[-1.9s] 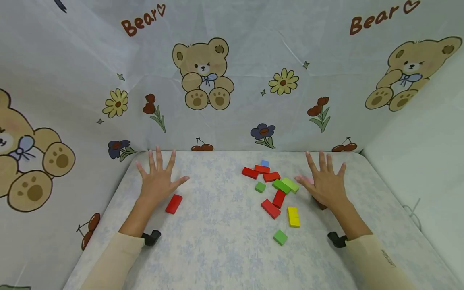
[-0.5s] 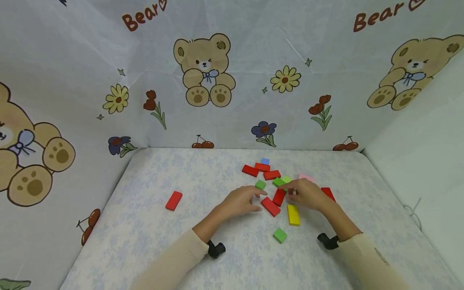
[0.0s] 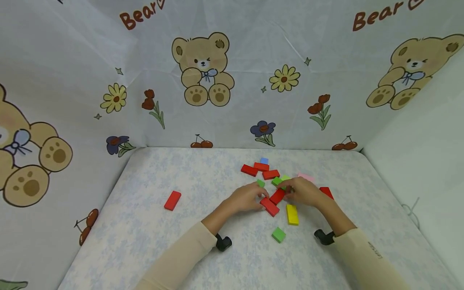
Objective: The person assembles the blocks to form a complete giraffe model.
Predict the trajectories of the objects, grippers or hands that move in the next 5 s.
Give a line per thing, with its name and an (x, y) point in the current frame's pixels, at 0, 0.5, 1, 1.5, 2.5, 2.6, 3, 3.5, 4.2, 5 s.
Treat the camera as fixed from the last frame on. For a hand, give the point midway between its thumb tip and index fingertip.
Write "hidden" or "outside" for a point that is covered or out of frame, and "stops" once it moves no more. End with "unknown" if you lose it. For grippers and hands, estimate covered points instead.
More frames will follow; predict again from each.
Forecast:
light red rectangular block: (270, 206) (269, 208) (251, 201) (226, 202) (214, 205) (214, 205) (216, 208) stops
dark red rectangular block: (278, 196) (277, 197) (273, 197) (256, 200) (237, 205) stops
left hand: (269, 205) (267, 208) (249, 202) (224, 205) (212, 208) (212, 208) (215, 210) (215, 210) (216, 209) (215, 204)
right hand: (283, 195) (284, 199) (281, 200) (265, 204) (243, 208) (243, 208) (242, 211) (242, 211) (257, 195) (298, 216)

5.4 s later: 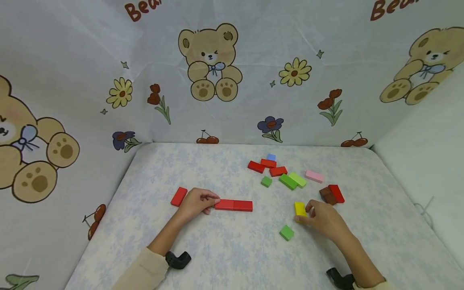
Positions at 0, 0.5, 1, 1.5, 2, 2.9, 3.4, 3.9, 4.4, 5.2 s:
yellow rectangular block: (300, 210) (298, 209) (285, 203) (258, 212) (237, 217) (230, 218) (230, 217) (228, 217) (224, 214) (223, 214)
right hand: (304, 219) (306, 217) (294, 209) (267, 218) (247, 222) (238, 222) (242, 225) (239, 227) (235, 225) (234, 222)

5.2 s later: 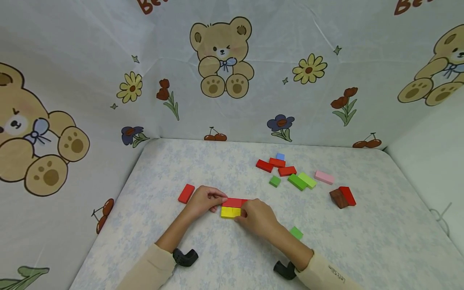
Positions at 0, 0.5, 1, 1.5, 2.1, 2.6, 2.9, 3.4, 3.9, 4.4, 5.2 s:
green rectangular block: (297, 182) (297, 182) (297, 182) (296, 182) (296, 184) (291, 186) (282, 187) (264, 200) (257, 213) (253, 215) (252, 215)
right hand: (242, 222) (260, 203) (296, 182) (304, 185) (302, 189) (298, 191) (290, 194) (272, 207) (265, 217) (262, 220) (263, 213)

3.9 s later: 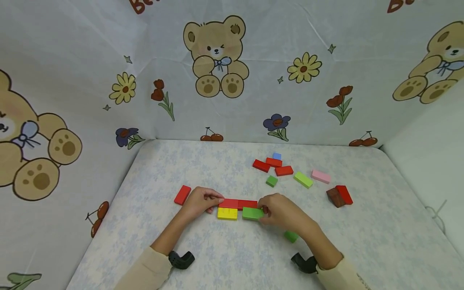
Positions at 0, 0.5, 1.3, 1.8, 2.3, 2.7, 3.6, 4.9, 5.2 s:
right hand: (261, 218) (258, 220) (260, 213) (259, 214) (259, 214) (259, 213) (284, 204) (308, 184) (307, 190)

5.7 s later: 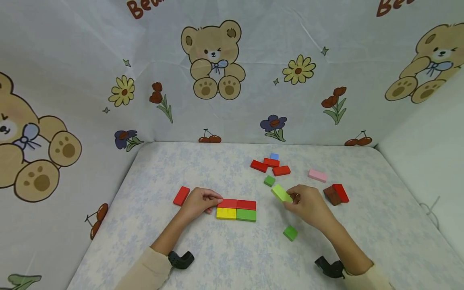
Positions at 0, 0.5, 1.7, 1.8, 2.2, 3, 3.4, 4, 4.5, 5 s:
lime green rectangular block: (282, 194) (255, 222) (239, 236) (238, 236) (230, 235) (219, 229) stops
right hand: (288, 201) (262, 229) (246, 247) (246, 248) (238, 247) (227, 244) (226, 244) (266, 182) (287, 170) (287, 179)

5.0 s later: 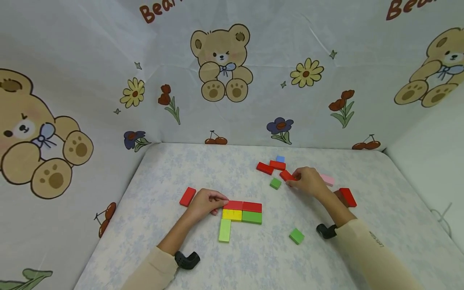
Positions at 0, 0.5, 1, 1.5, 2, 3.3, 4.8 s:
bright red rectangular block: (288, 177) (282, 187) (271, 215) (267, 234) (263, 238) (257, 234) (257, 234)
right hand: (293, 181) (288, 193) (275, 223) (271, 243) (269, 247) (265, 251) (289, 219)

